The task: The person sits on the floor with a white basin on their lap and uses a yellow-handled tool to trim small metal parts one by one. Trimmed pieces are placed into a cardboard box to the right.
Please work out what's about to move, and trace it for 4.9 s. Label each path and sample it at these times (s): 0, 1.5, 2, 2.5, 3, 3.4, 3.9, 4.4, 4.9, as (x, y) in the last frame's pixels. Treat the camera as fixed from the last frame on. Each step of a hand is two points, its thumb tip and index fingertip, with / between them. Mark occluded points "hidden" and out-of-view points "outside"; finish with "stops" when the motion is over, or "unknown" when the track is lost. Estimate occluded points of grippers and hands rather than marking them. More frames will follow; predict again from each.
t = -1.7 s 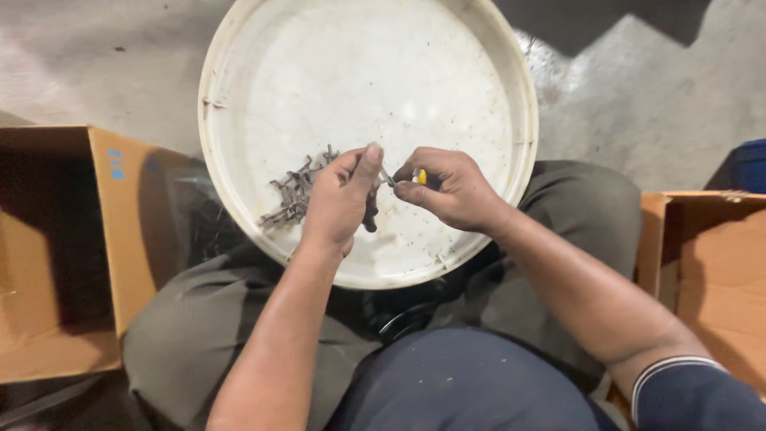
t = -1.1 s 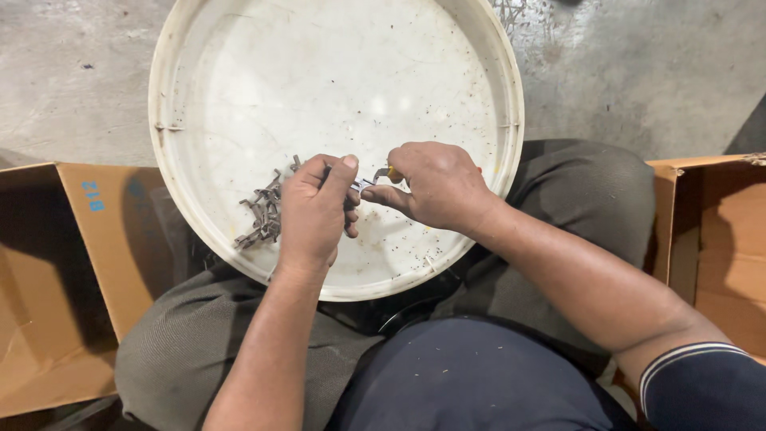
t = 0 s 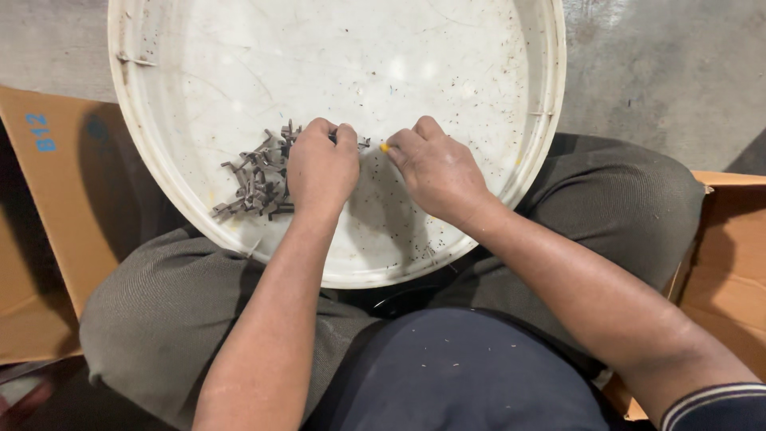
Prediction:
yellow utility knife: (385, 147) (413, 127) (410, 127) (387, 175) (402, 179) (414, 182) (384, 168) (367, 179) (391, 165)
small dark bent part: (363, 144) (367, 138) (370, 155) (345, 153) (321, 150) (288, 156) (319, 154) (353, 153) (390, 151)
handful of small dark parts: hidden (323, 140) (331, 149) (313, 198) (291, 190) hidden hidden hidden (358, 161)
left hand: (344, 127)/(338, 142) (350, 118)/(355, 132) (359, 142)/(355, 145) (309, 141)/(321, 139) (292, 158)/(302, 141) (324, 150)/(325, 137) unknown
right hand: (390, 153)/(396, 148) (392, 144)/(384, 129) (377, 147)/(381, 146) (378, 179)/(384, 160) (388, 163)/(374, 141) (364, 209)/(375, 174) (363, 202)/(380, 181) (358, 204)/(372, 187) (383, 179)/(412, 165)

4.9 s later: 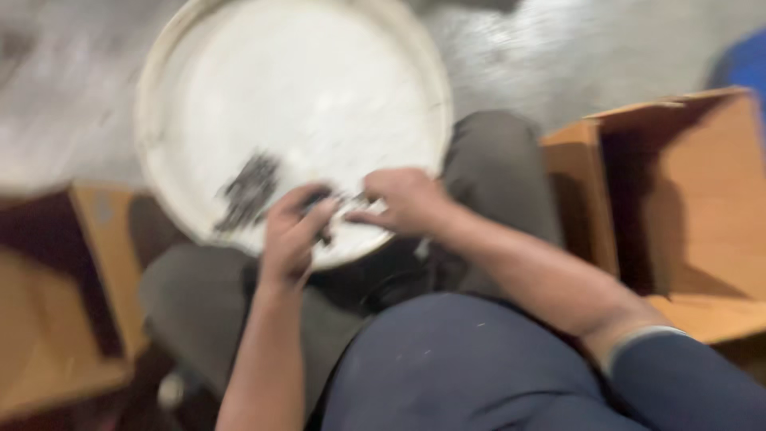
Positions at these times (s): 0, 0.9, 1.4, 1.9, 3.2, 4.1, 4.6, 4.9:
yellow utility knife: (350, 211) (377, 182) (359, 213) hidden (355, 199) (358, 196) (354, 203) (356, 205)
small dark bent part: (345, 200) (351, 180) (323, 217) hidden (332, 204) (330, 211) (331, 220) (331, 220)
handful of small dark parts: (321, 215) (320, 194) hidden hidden (318, 235) hidden hidden hidden
left hand: (328, 212)/(328, 198) (339, 191)/(341, 177) (317, 203)/(319, 201) (300, 227)/(305, 228) (317, 204)/(328, 202) (309, 198)/(326, 214) (311, 198)/(325, 223) (314, 199)/(326, 224)
right hand: (344, 223)/(369, 205) (360, 199)/(393, 193) (350, 222)/(360, 213) (320, 242)/(325, 215) (331, 211)/(366, 204) (338, 213)/(341, 201) (340, 224)/(359, 205) (346, 222)/(360, 207)

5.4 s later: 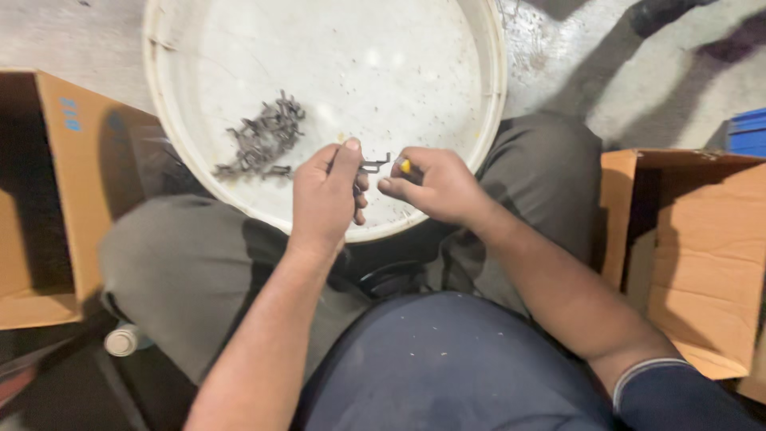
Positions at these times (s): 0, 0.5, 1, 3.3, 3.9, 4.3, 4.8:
yellow utility knife: (406, 166) (415, 150) (400, 167) (388, 194) (401, 180) (400, 180) (401, 191)
small dark bent part: (373, 164) (387, 159) (369, 173) hidden (382, 188) stops
left hand: (354, 141)/(363, 170) (366, 148)/(376, 166) (358, 141)/(366, 162) (327, 188)/(325, 195) (372, 160)/(379, 167) (368, 161)/(375, 168) (368, 155)/(375, 162)
right hand: (379, 182)/(398, 181) (392, 141)/(389, 151) (371, 208)/(395, 171) (378, 228)/(374, 199) (376, 227)/(410, 190) (377, 222)/(413, 190) (375, 216)/(415, 198)

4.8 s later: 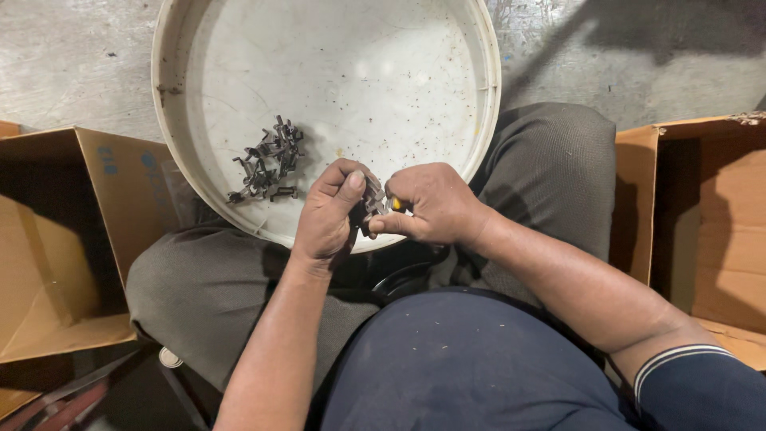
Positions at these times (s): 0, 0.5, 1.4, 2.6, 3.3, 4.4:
yellow utility knife: (396, 204) (401, 176) (396, 183) (333, 191) (369, 183) (378, 232)
small dark bent part: (375, 200) (380, 189) (380, 182) hidden hidden hidden
small dark bent part: (284, 192) (284, 192) (284, 192) (284, 192) (333, 188) hidden
handful of small dark parts: (359, 215) (363, 222) (364, 217) (175, 232) (257, 225) (328, 254)
left hand: (358, 173)/(367, 179) (365, 172)/(371, 189) (364, 174)/(371, 193) (144, 226)/(137, 214) (292, 220)/(278, 199) (341, 233)/(348, 243)
right hand: (372, 231)/(412, 208) (371, 211)/(393, 183) (372, 199)/(419, 195) (322, 202)/(317, 188) (351, 208)/(362, 190) (365, 249)/(373, 239)

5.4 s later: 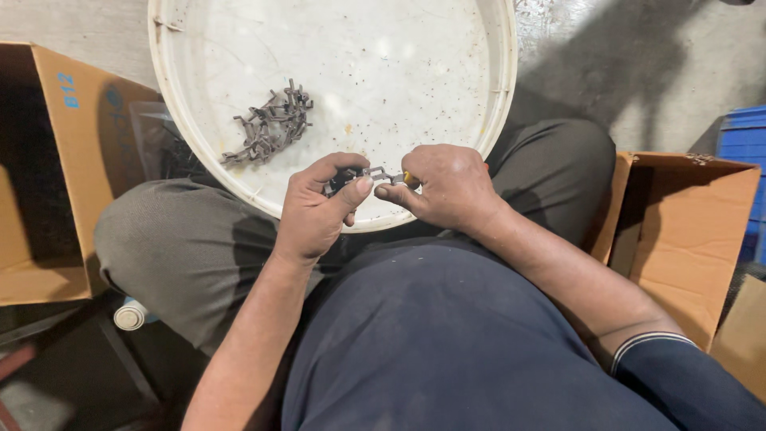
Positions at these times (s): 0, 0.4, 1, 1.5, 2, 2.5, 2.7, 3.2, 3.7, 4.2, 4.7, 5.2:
yellow utility knife: (407, 177) (415, 159) (411, 168) (413, 165) (411, 169) (418, 163) (410, 169) (407, 176) (408, 174) (414, 167) (431, 161) (415, 158)
small dark bent part: (377, 174) (378, 169) (382, 174) (380, 173) (377, 174) (381, 185) (382, 183) (385, 189) (388, 183) (382, 180) (381, 176) (386, 160)
handful of small dark parts: (341, 181) (342, 181) (345, 183) (350, 190) (354, 196) (341, 183) (339, 182) (346, 186) (348, 185) (341, 183) (340, 184) (352, 187)
left hand: (370, 184)/(369, 171) (364, 178)/(364, 161) (369, 176)/(369, 174) (364, 174)/(367, 173) (360, 169)/(366, 173) (368, 172)/(374, 176) (369, 168)/(370, 175) (375, 176)/(370, 183) (376, 172)/(371, 182) (367, 167)/(367, 179) (368, 168)/(367, 178) (383, 177)/(383, 183)
right hand: (378, 193)/(419, 186) (380, 180)/(420, 170) (381, 181)/(419, 176) (381, 178)/(420, 174) (383, 181)/(421, 178) (394, 193)/(398, 169) (385, 201)/(415, 175) (388, 194)/(417, 181) (393, 187)/(413, 179) (392, 188)/(391, 175) (408, 152)/(406, 147) (390, 151)/(386, 155)

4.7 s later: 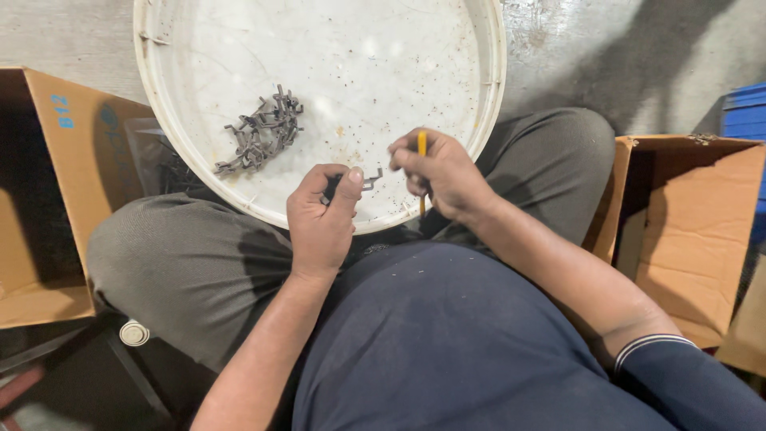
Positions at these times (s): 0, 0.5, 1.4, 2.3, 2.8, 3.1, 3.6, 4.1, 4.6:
yellow utility knife: (421, 162) (404, 160) (389, 182) (392, 197) (402, 178) (405, 175) (398, 182) (396, 189) (396, 194)
small dark bent part: (371, 180) (375, 163) (368, 187) (371, 192) (377, 204) (374, 184) (374, 200) stops
handful of small dark parts: (330, 189) (343, 192) (354, 207) (354, 214) (355, 210) (356, 208) (357, 211) (357, 217) (357, 222)
left hand: (357, 172)/(357, 182) (373, 180)/(373, 186) (355, 166)/(359, 174) (361, 172)/(364, 181) (373, 182)/(376, 190) (359, 170)/(365, 174) (357, 175)/(363, 177) (363, 179)/(369, 180) (365, 180)/(370, 181)
right hand: (397, 154)/(396, 149) (380, 153)/(376, 157) (367, 220)/(393, 187) (371, 225)/(398, 199) (384, 200)/(389, 198) (388, 207)/(384, 177) (379, 229)/(397, 187) (375, 237)/(404, 194) (375, 238)/(405, 199)

